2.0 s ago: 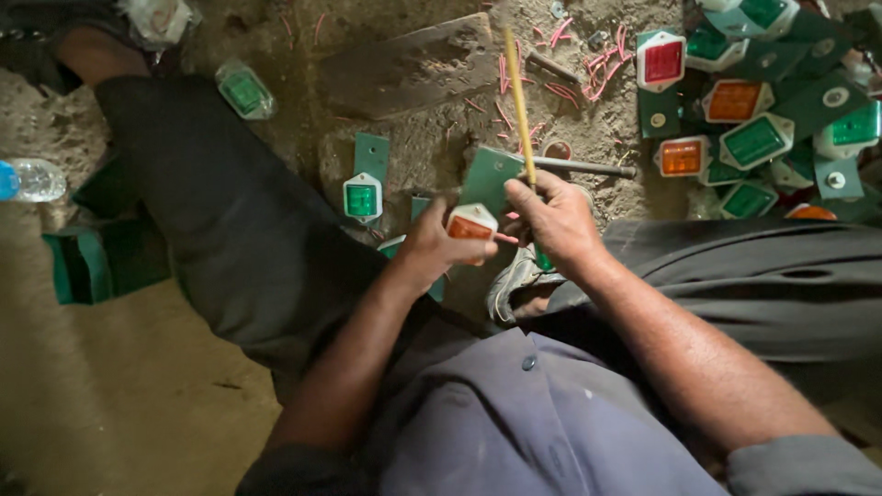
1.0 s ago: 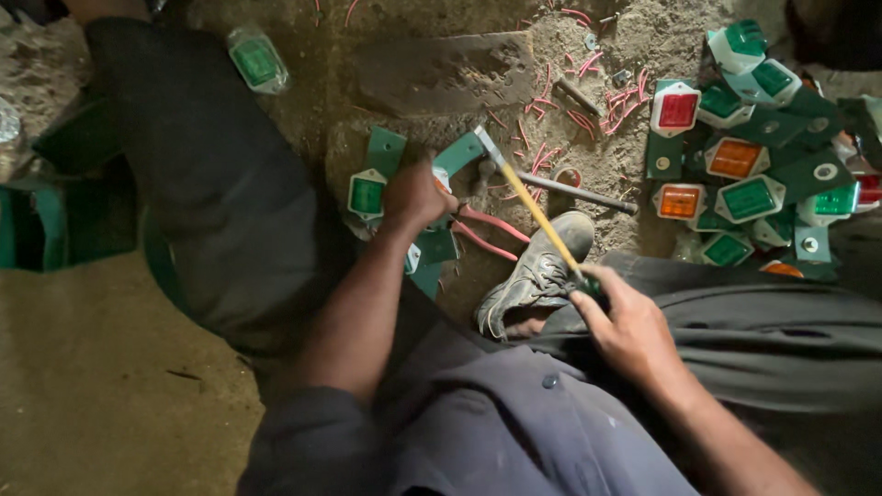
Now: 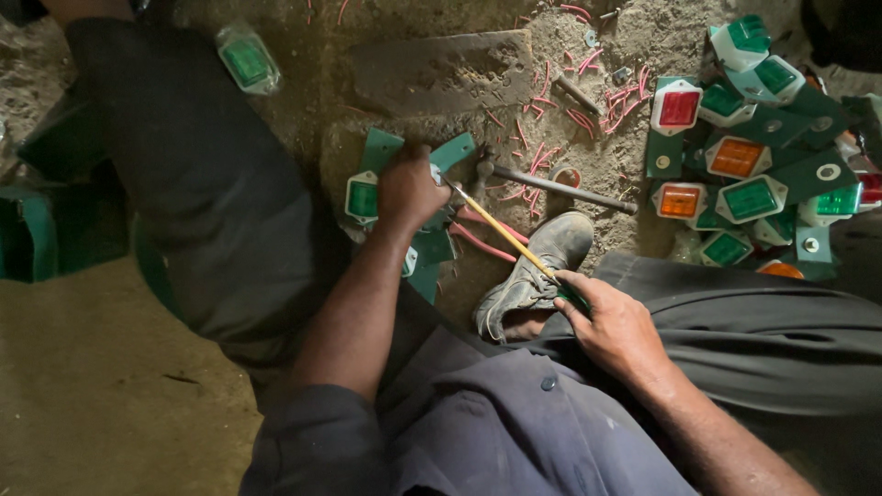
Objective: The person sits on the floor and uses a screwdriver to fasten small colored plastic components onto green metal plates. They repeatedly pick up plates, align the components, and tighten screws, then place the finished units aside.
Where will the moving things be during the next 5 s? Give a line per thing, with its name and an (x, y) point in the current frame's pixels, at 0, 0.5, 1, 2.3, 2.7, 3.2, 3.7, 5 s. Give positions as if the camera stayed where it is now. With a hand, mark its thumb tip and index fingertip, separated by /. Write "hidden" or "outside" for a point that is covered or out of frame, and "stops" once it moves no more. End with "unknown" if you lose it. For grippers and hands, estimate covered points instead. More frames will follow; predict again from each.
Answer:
left hand: (446, 186)/(427, 155) (447, 191)/(427, 155) (446, 191)/(435, 152) (453, 194)/(452, 184) (448, 192)/(450, 183) stops
right hand: (558, 303)/(558, 273) (560, 306)/(558, 276) (559, 306)/(559, 278) (562, 302)/(558, 262) (563, 301)/(553, 271) (567, 294)/(563, 265) (557, 280)/(556, 260) (563, 275)/(551, 265)

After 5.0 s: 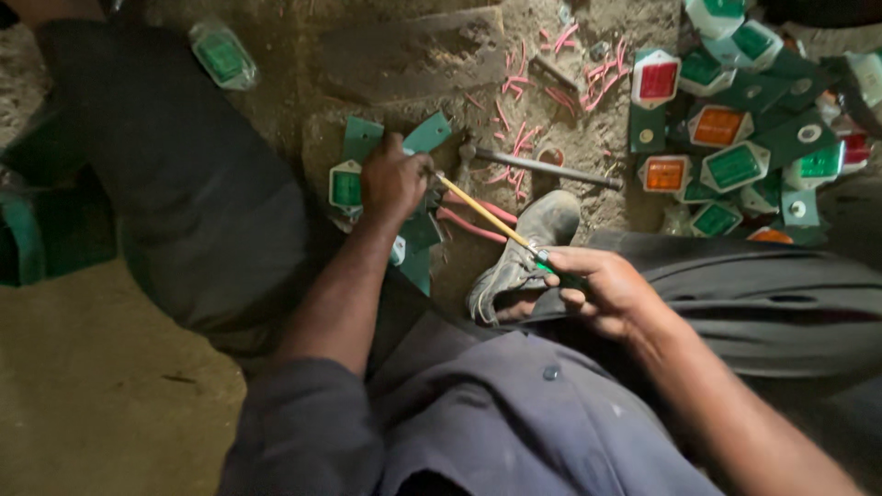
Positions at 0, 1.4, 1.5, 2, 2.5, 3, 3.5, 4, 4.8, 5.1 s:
left hand: (427, 183)/(426, 176) (403, 167)/(397, 149) (405, 165)/(397, 146) (403, 166)/(393, 139) (402, 165)/(391, 140) (405, 166)/(393, 142) (407, 168)/(392, 148) (402, 166)/(387, 141) stops
right hand: (548, 258)/(535, 249) (532, 263)/(537, 273) (533, 263)/(535, 280) (539, 243)/(544, 271) (540, 249)/(549, 280) (541, 250)/(550, 273) (539, 241)/(548, 265) (537, 244)/(555, 253) (532, 245)/(532, 279) (537, 243)/(535, 268)

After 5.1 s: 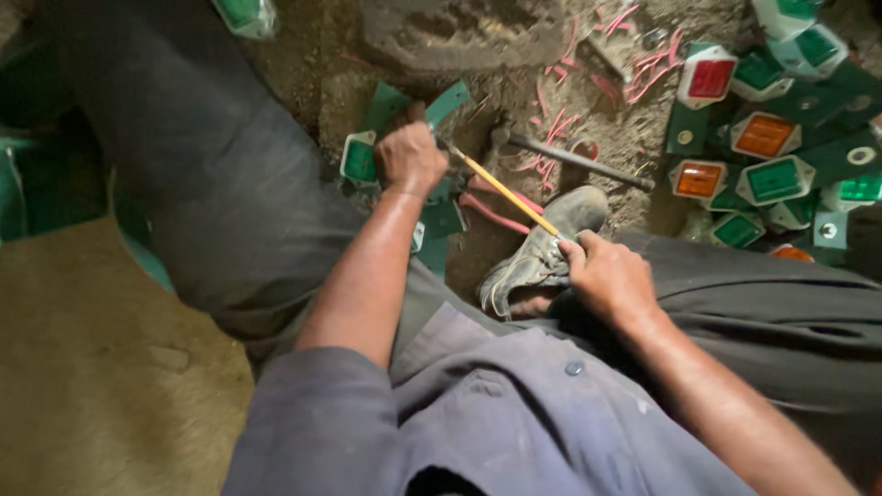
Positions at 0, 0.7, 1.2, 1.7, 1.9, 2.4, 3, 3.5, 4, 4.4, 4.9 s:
left hand: (434, 140)/(422, 111) (430, 134)/(421, 113) (435, 127)/(423, 91) (430, 128)/(421, 108) (427, 130)/(412, 96) (428, 133)/(412, 95) (433, 138)/(414, 107) (430, 134)/(409, 104) stops
right hand: (565, 239)/(558, 265) (559, 234)/(556, 272) (562, 236)/(554, 272) (554, 237)/(554, 271) (561, 232)/(567, 259) (559, 238)/(557, 259) (556, 247)/(562, 249) (556, 237)/(554, 246) (558, 240)/(553, 245) (555, 237)/(539, 252) (553, 241)/(540, 254)

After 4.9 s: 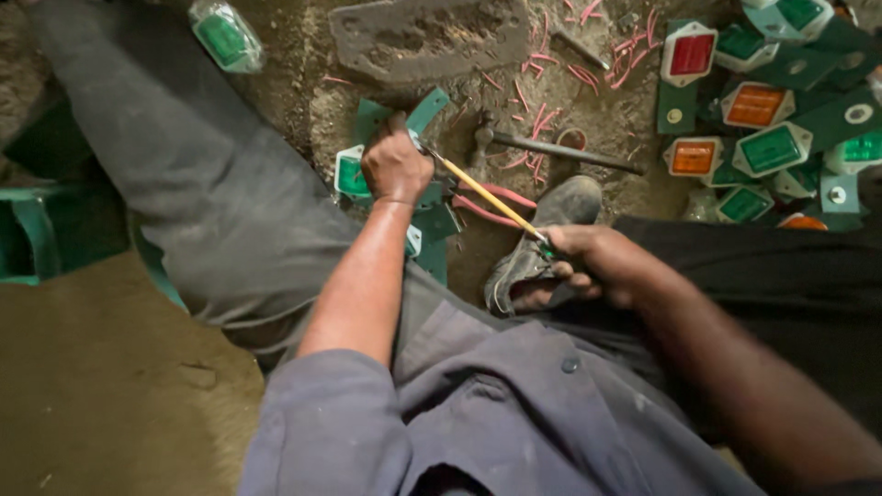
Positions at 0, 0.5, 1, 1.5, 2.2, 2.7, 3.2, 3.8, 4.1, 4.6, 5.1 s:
right hand: (550, 241)/(539, 255) (549, 244)/(548, 235) (557, 230)/(557, 234) (551, 233)/(546, 232) (552, 232)/(544, 263) (550, 236)/(548, 269) (547, 232)/(546, 266) (540, 239)/(574, 247) (537, 225)/(533, 270) (542, 237)/(538, 223) (537, 242)/(534, 236)

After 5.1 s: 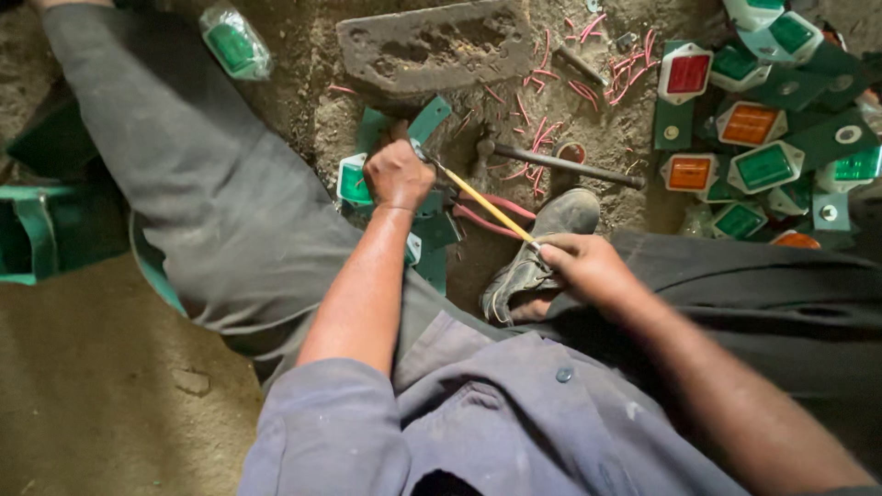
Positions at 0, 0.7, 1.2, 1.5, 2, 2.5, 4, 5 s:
yellow-shaft screwdriver with green handle: (507, 222) (508, 222) (508, 221) (508, 219) (506, 222) (513, 215) (517, 214) (556, 223)
orange marker light on green plate: (418, 135) (415, 141) (418, 141) (416, 137) (416, 136) (415, 132) (414, 135) (329, 137)
left hand: (425, 151)/(403, 123) (431, 149)/(402, 125) (427, 152)/(405, 123) (423, 154)/(402, 125) (420, 157)/(401, 125) (421, 152)/(399, 122) (417, 158)/(400, 136) (291, 113)/(360, 102)
right hand: (544, 249)/(541, 243) (549, 239)/(535, 262) (549, 235)/(539, 254) (544, 242)/(551, 248) (541, 246)/(534, 229) (553, 250)/(544, 222) (551, 246)/(548, 235) (587, 270)/(583, 240)

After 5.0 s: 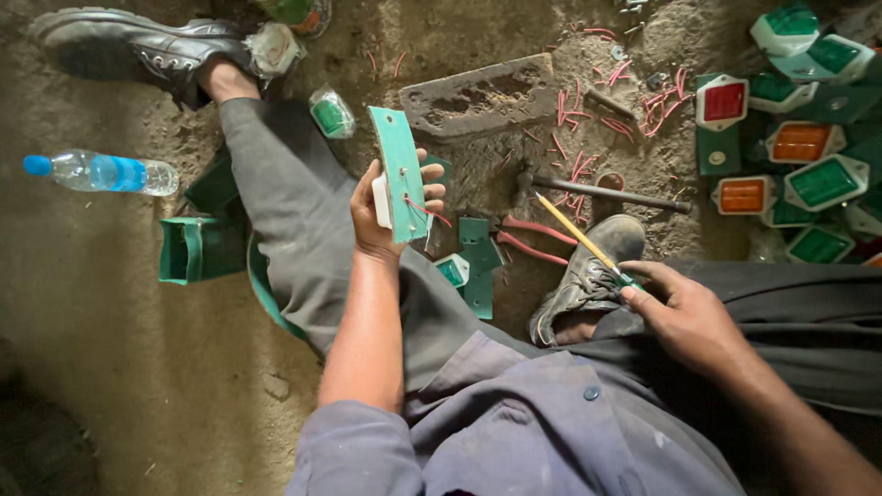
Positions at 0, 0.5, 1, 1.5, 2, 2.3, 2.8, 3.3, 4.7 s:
yellow-shaft screwdriver with green handle: (595, 251) (593, 254) (591, 253) (588, 256) (588, 252) (563, 216) (577, 223) (582, 239) (544, 219)
orange marker light on green plate: (395, 176) (391, 180) (388, 183) (461, 178) (499, 186) (556, 220) (543, 212) (478, 191) (544, 224)
left hand: (368, 160)/(420, 150) (357, 161)/(419, 158) (351, 162)/(416, 164) (475, 210)/(460, 160) (499, 222)/(482, 170) (542, 255)/(542, 195) (536, 248)/(524, 196) (491, 217)/(460, 197) (538, 256)/(521, 227)
right hand: (626, 295)/(625, 268) (622, 298)/(624, 270) (620, 299)/(623, 273) (617, 299)/(620, 272) (603, 285)/(617, 251) (575, 209)/(563, 204) (561, 191)/(552, 197) (599, 271)/(625, 238) (565, 214)/(564, 207)

